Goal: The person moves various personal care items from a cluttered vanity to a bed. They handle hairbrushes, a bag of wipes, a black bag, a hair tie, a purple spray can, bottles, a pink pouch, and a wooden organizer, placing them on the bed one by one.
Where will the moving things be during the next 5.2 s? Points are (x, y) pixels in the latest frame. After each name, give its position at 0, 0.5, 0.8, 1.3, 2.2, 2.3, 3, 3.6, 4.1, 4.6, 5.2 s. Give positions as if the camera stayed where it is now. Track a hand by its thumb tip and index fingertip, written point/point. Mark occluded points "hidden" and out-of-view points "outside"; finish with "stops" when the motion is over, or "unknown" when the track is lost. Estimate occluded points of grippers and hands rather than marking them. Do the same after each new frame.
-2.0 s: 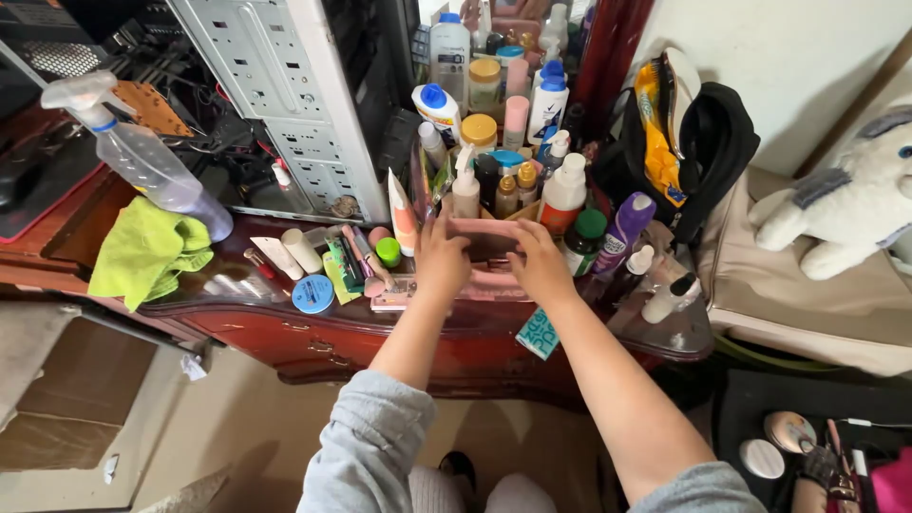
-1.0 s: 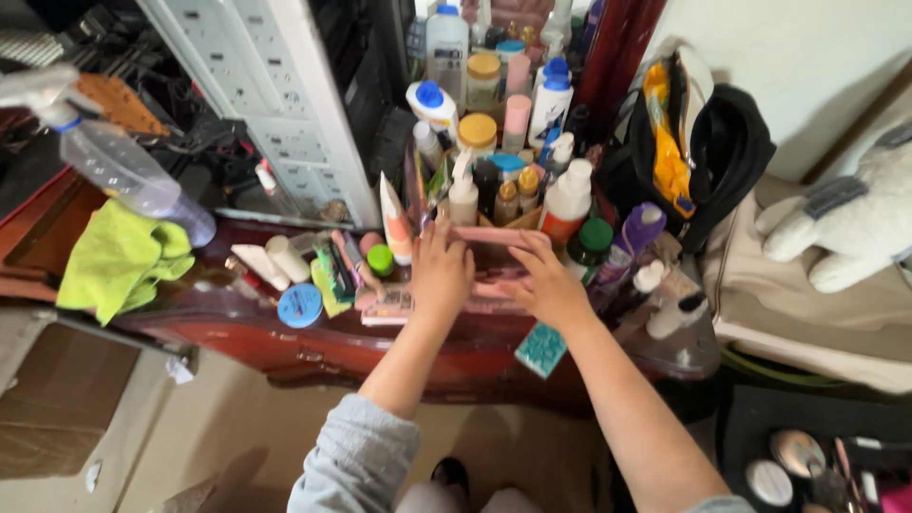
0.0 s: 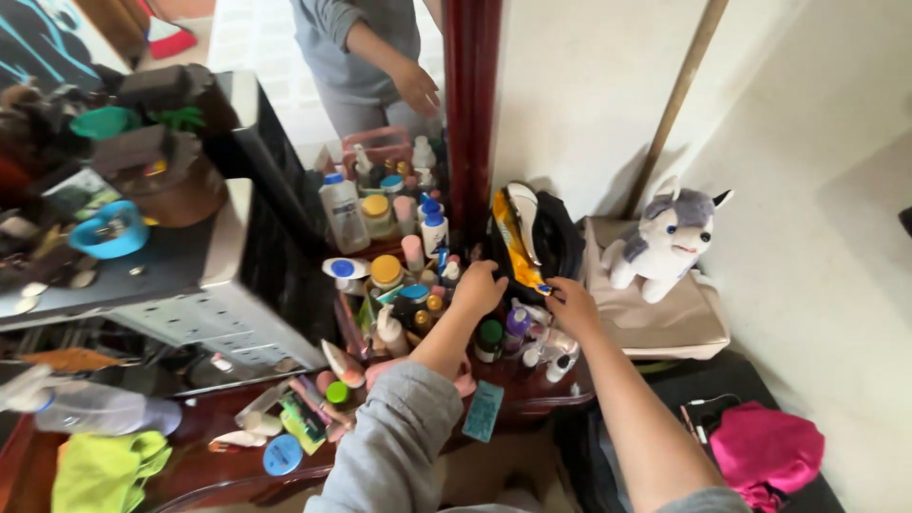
slim black hairbrush: hidden hidden hidden hidden (522, 223) (517, 221) (326, 364) outside outside outside outside
curved black and white hairbrush: (524, 217) (524, 217) (522, 204) (553, 188) (558, 198) (555, 195) (348, 334) outside outside outside outside
left hand: (505, 276)/(494, 264) (524, 245)/(514, 241) (529, 230)/(512, 234) (528, 259)/(512, 230) (546, 252)/(540, 248) (544, 247)/(532, 246) (360, 382)/(340, 376) outside outside outside outside
right hand: (547, 298)/(547, 280) (536, 262)/(541, 248) (522, 248)/(536, 228) (562, 229)/(558, 216) (563, 217)/(559, 222) (560, 218)/(555, 220) (360, 371)/(352, 365) outside outside outside outside

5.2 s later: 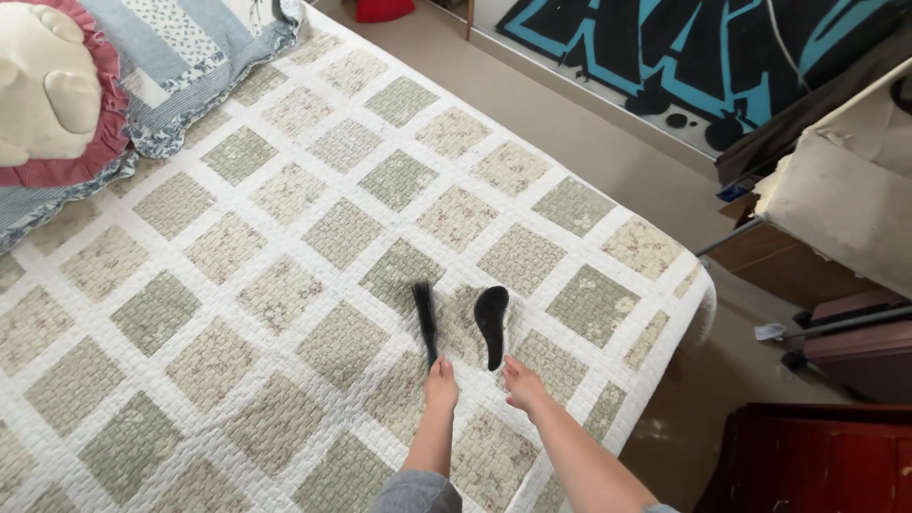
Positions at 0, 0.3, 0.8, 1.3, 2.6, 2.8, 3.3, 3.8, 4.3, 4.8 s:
yellow pack of wipes: outside outside outside outside outside outside hidden outside outside (581, 395)
left hand: (446, 355)/(442, 353) (471, 358)/(467, 353) (747, 438)/(736, 422) outside outside outside outside outside outside (587, 413)/(543, 382)
right hand: (505, 372)/(506, 357) (528, 378)/(527, 361) (803, 493)/(801, 459) outside outside outside unknown

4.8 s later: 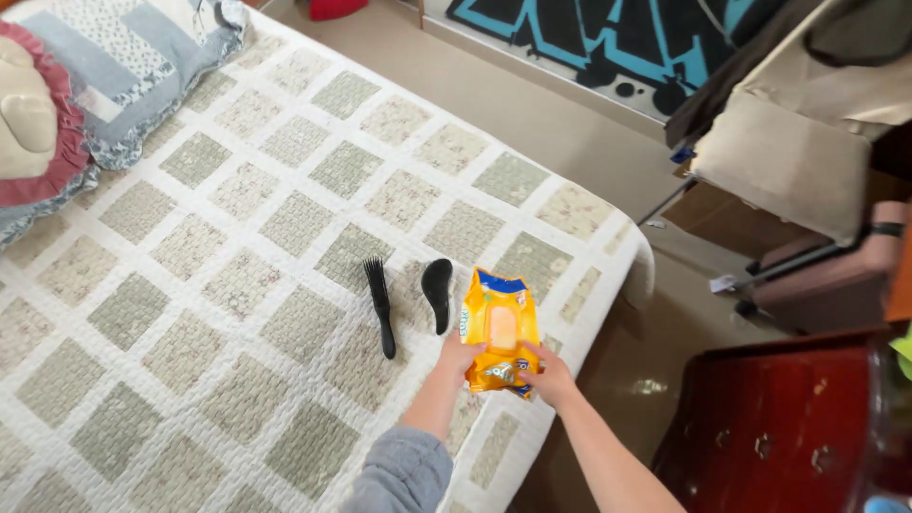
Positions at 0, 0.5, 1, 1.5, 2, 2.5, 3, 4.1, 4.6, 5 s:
yellow pack of wipes: (500, 332) (501, 276) (498, 266) (480, 281) stops
left hand: (497, 343)/(466, 324) (494, 294)/(468, 261) (503, 308)/(494, 282) (595, 340)/(590, 334) outside outside outside outside unknown
right hand: (516, 373)/(525, 338) (512, 313)/(523, 292) (514, 313)/(518, 297) (615, 366)/(615, 345) outside outside outside outside unknown

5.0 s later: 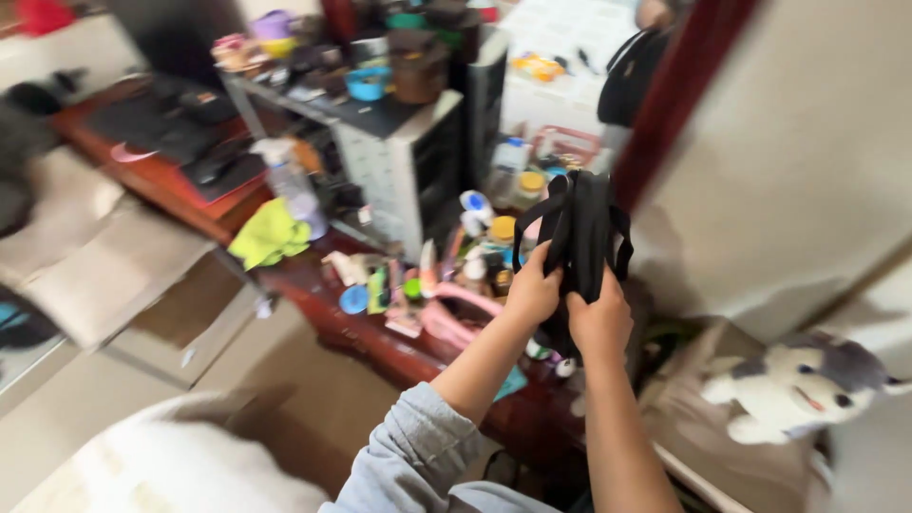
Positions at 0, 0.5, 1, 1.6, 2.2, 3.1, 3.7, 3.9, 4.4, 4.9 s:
black bag with handles: (577, 256) (367, 293) (203, 491) outside outside outside stops
left hand: (559, 266)/(557, 242) (357, 313)/(343, 291) outside outside outside outside outside (198, 507)/(175, 506) (432, 307)/(422, 292) (566, 305)/(562, 294)
right hand: (575, 293)/(602, 261) (381, 326)/(388, 283) (232, 512)/(211, 469) outside outside outside outside (195, 501)/(186, 479) (446, 299)/(443, 280) (608, 312)/(606, 297)

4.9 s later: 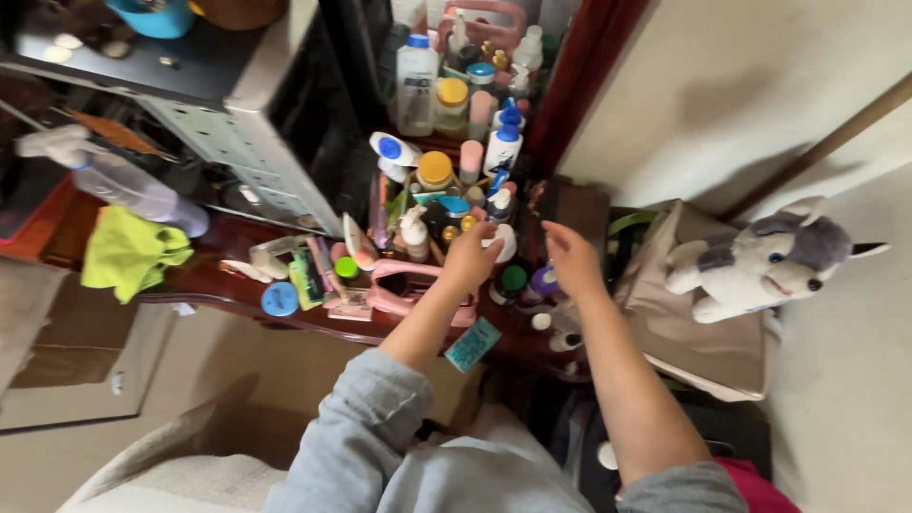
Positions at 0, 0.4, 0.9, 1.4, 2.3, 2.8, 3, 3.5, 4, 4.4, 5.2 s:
dark pouch with red zipper: (534, 207) (547, 200) (547, 196) (562, 198) (588, 163) (401, 223) (250, 356) outside outside outside outside
left hand: (502, 241)/(495, 228) (550, 203)/(539, 197) (537, 217)/(526, 212) (547, 221)/(542, 212) (581, 189)/(575, 167) (415, 251)/(394, 224) (281, 361)/(253, 347) outside outside outside outside
right hand: (549, 239)/(543, 222) (571, 225)/(567, 217) (541, 224)/(544, 217) (555, 216)/(563, 211) (575, 205)/(590, 184) (402, 290)/(419, 239) (280, 412)/(283, 347) outside outside outside outside

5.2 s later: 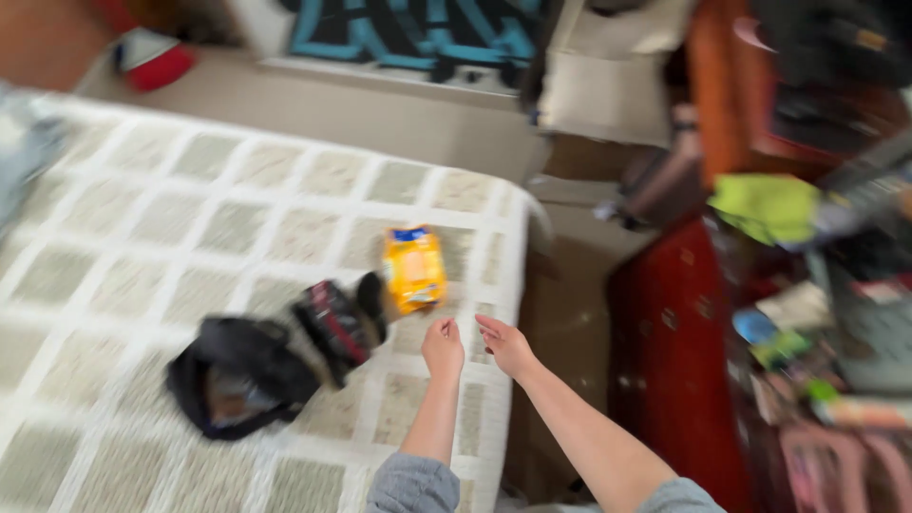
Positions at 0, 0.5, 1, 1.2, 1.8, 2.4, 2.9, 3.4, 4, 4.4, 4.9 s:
purple spray can: outside outside outside outside outside outside outside outside outside (647, 334) (430, 373)
small white tube and foil blister packs: hidden hidden hidden hidden outside outside outside outside outside (693, 328) (458, 348)
left hand: (452, 321)/(452, 319) (713, 381)/(712, 379) outside outside outside outside outside outside outside (662, 307)/(625, 289) (394, 350)/(419, 352)
right hand: (487, 336)/(478, 316) (749, 423)/(753, 396) outside outside outside outside outside outside outside (686, 311)/(684, 305) (438, 328)/(446, 324)

